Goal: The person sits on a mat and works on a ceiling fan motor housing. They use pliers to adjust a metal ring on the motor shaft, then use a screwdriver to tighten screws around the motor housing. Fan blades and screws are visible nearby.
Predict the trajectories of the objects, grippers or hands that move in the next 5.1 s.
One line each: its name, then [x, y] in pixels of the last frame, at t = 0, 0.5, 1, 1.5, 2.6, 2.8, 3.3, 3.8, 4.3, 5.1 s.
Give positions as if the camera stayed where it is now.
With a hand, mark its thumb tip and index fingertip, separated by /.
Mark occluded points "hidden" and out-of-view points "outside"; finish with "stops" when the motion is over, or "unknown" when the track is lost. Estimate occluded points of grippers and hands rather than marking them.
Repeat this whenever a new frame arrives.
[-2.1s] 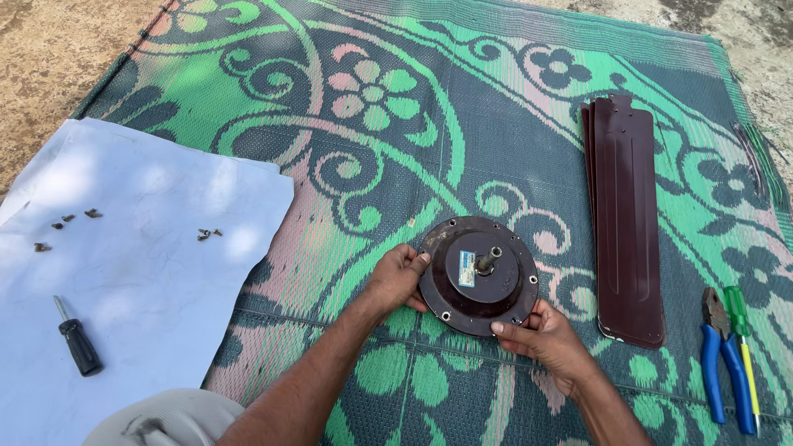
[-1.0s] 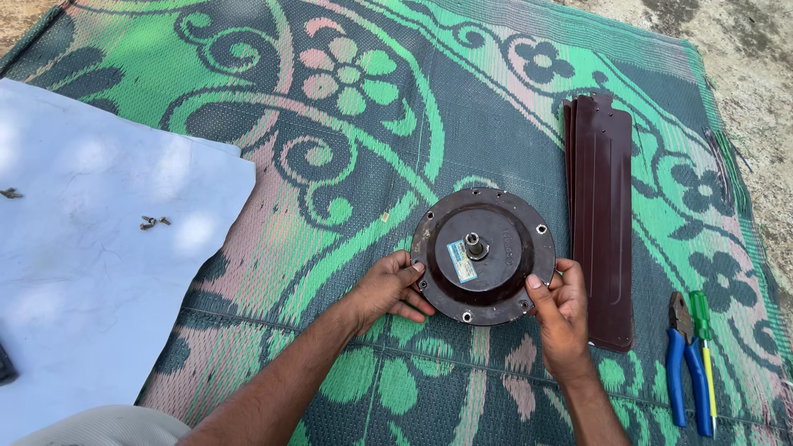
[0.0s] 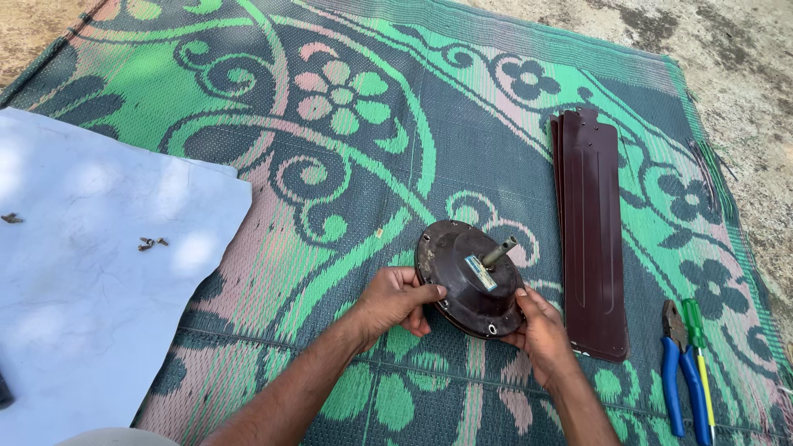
round brown fan motor housing: [472, 278] [476, 282] [455, 287] [427, 285] [447, 291] [442, 290] [457, 292] [460, 292] [460, 291] [490, 296]
left hand: [439, 291]/[423, 299] [444, 275]/[432, 304] [390, 254]/[447, 253] [367, 255]/[429, 247] [407, 254]/[455, 261] [415, 246]/[459, 259] [467, 262]/[431, 226] [474, 264]/[439, 220] [456, 248]/[425, 236] [446, 242]/[488, 260]
right hand: [521, 292]/[506, 286] [519, 295]/[502, 282] [499, 299]/[478, 295] [478, 283]/[500, 269] [449, 309]/[476, 269] [458, 308]/[481, 262] [496, 294]/[465, 281] [500, 290]/[474, 269] [496, 282]/[474, 267] [519, 262]/[507, 271]

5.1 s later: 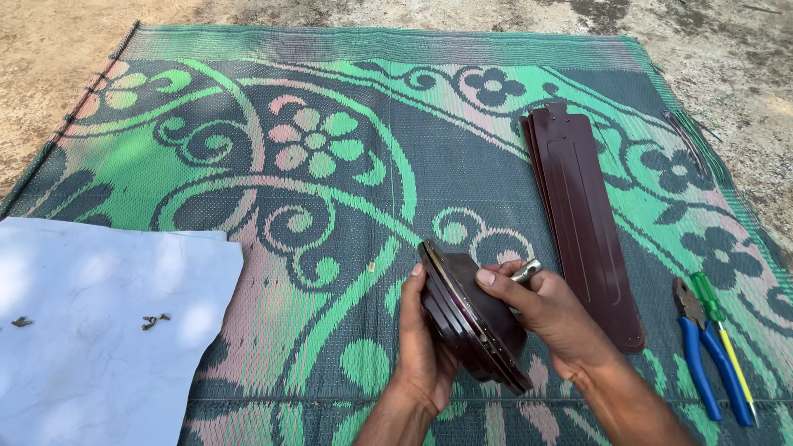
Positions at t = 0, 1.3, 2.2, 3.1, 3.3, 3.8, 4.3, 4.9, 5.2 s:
round brown fan motor housing: [472, 317] [488, 304] [479, 304] [466, 324] [458, 327] [451, 332] [458, 330] [455, 325] [452, 321]
left hand: [413, 271]/[467, 279] [408, 280]/[471, 260] [403, 281]/[452, 263] [399, 294]/[450, 285] [393, 299]/[443, 291] [396, 305]/[451, 294] [402, 304]/[452, 296] [393, 305]/[444, 291] [400, 296]/[431, 300]
right hand: [493, 278]/[490, 287] [494, 263]/[500, 266] [470, 252]/[485, 259] [465, 282]/[478, 290] [456, 287]/[471, 288] [447, 292]/[474, 293] [451, 287]/[460, 290] [456, 301]/[479, 282] [437, 315]/[485, 280]

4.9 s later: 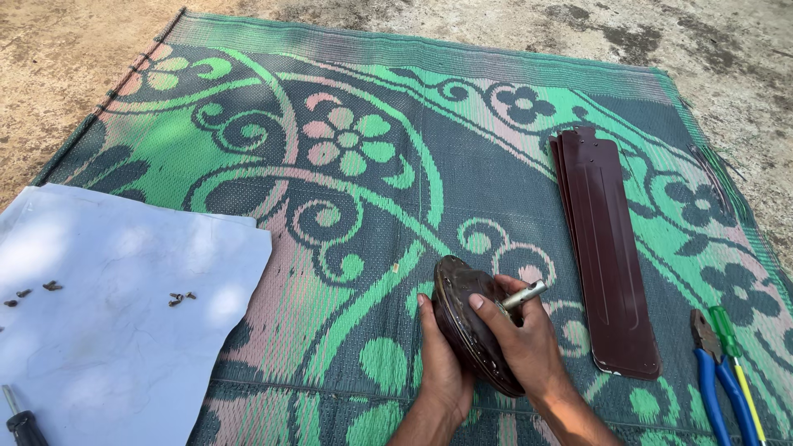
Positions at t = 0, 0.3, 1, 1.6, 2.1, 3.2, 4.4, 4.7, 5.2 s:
round brown fan motor housing: [477, 326] [473, 322] [458, 322] [487, 323] [481, 325] [491, 328] stops
left hand: [418, 301]/[465, 293] [422, 294]/[451, 300] [414, 295]/[427, 285] [448, 282]/[432, 258] [447, 287]/[427, 270] [434, 299]/[478, 299] [445, 295]/[438, 277] [431, 298]/[472, 291] [426, 299]/[472, 296]
right hand: [482, 301]/[501, 286] [460, 315]/[507, 285] [437, 323]/[481, 295] [501, 290]/[498, 287] [499, 291]/[491, 292] [510, 312]/[500, 280] [511, 296]/[491, 285] [507, 298]/[490, 281] [506, 307]/[492, 283]

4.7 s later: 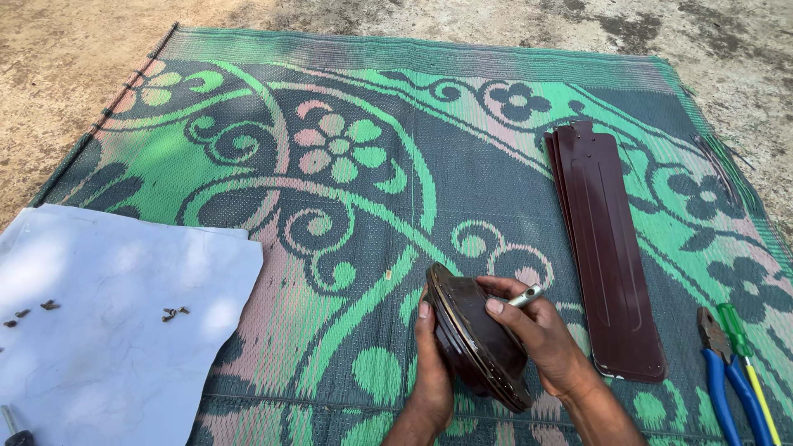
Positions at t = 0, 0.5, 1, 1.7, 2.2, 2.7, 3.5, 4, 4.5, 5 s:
round brown fan motor housing: [478, 336] [479, 338] [478, 339] [479, 343] [474, 350] [474, 353] [476, 343] stops
left hand: [418, 307]/[464, 298] [414, 309]/[465, 303] [413, 307]/[460, 300] [409, 310]/[466, 305] [421, 308]/[475, 305] [449, 310]/[483, 294] [452, 307]/[485, 292] [451, 305]/[484, 292] stops
right hand: [494, 305]/[481, 287] [494, 315]/[484, 288] [500, 294]/[479, 284] [503, 294]/[476, 284] [494, 302]/[476, 285] [465, 408]/[464, 292] [470, 413]/[466, 294] [476, 405]/[472, 288] [477, 405]/[473, 290] [473, 398]/[473, 290]

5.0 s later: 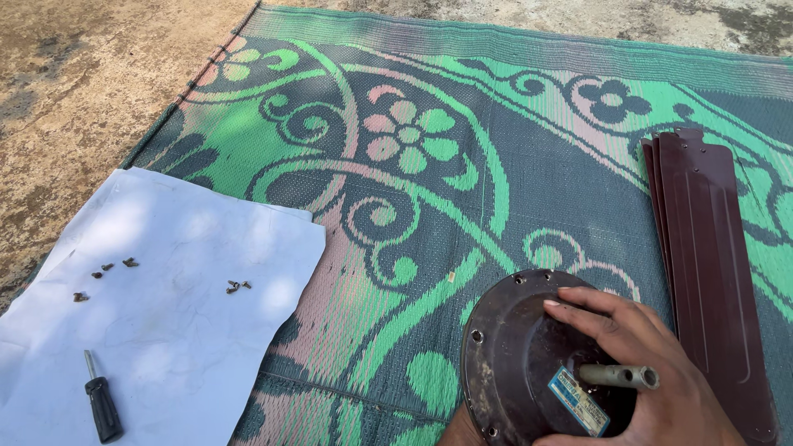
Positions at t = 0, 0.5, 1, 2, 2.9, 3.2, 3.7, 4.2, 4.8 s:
round brown fan motor housing: [551, 369] [551, 367] [523, 372] [522, 379] [523, 381] [520, 375] [488, 346] stops
left hand: [516, 319]/[560, 312] [508, 317]/[554, 310] [470, 323]/[522, 322] [472, 301]/[494, 314] [482, 313]/[497, 311] [477, 311]/[493, 308] [454, 293]/[463, 290] [447, 290]/[457, 286] [448, 292]/[459, 285]
right hand: [546, 432]/[556, 311] [543, 431]/[557, 311] [502, 412]/[520, 314] [495, 420]/[508, 321] [495, 424]/[510, 320] [665, 352]/[694, 303] [708, 400]/[745, 373] [737, 404]/[775, 381] [765, 428]/outside

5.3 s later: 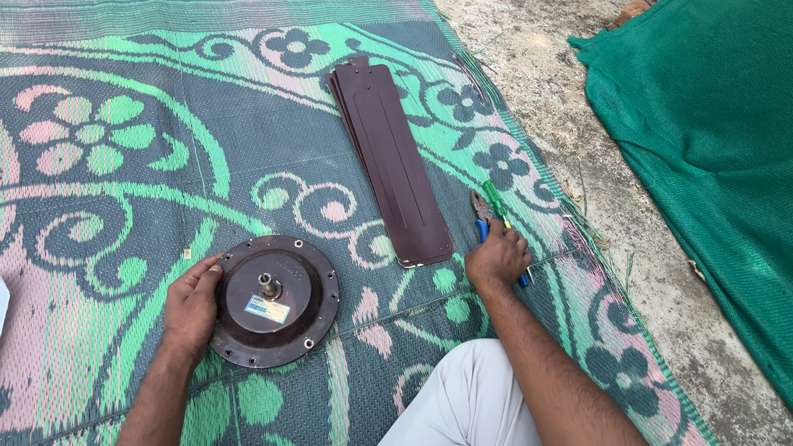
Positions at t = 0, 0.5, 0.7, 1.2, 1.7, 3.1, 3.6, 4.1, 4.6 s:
round brown fan motor housing: [271, 301] [271, 300] [272, 299] [280, 299] [287, 304] [281, 305] [285, 302] [284, 305] [273, 306]
blue-handled pliers: [489, 229] [486, 224] [476, 214] [360, 226] [324, 279] [358, 242] [340, 224] [338, 227] [353, 229]
left hand: [214, 271]/[230, 260] [215, 269]/[229, 258] [216, 267]/[231, 257] [219, 268]/[233, 257] [226, 272]/[234, 254] [322, 330]/[279, 256] [315, 333]/[280, 258] [313, 333]/[279, 260] [319, 301]/[240, 265]
right hand: [479, 254]/[498, 221] [472, 236]/[499, 220] [463, 226]/[486, 208] [367, 242]/[370, 223] [345, 262]/[329, 246] [339, 263]/[360, 227] [336, 226]/[337, 203] [341, 228]/[344, 206] [351, 224]/[356, 196]

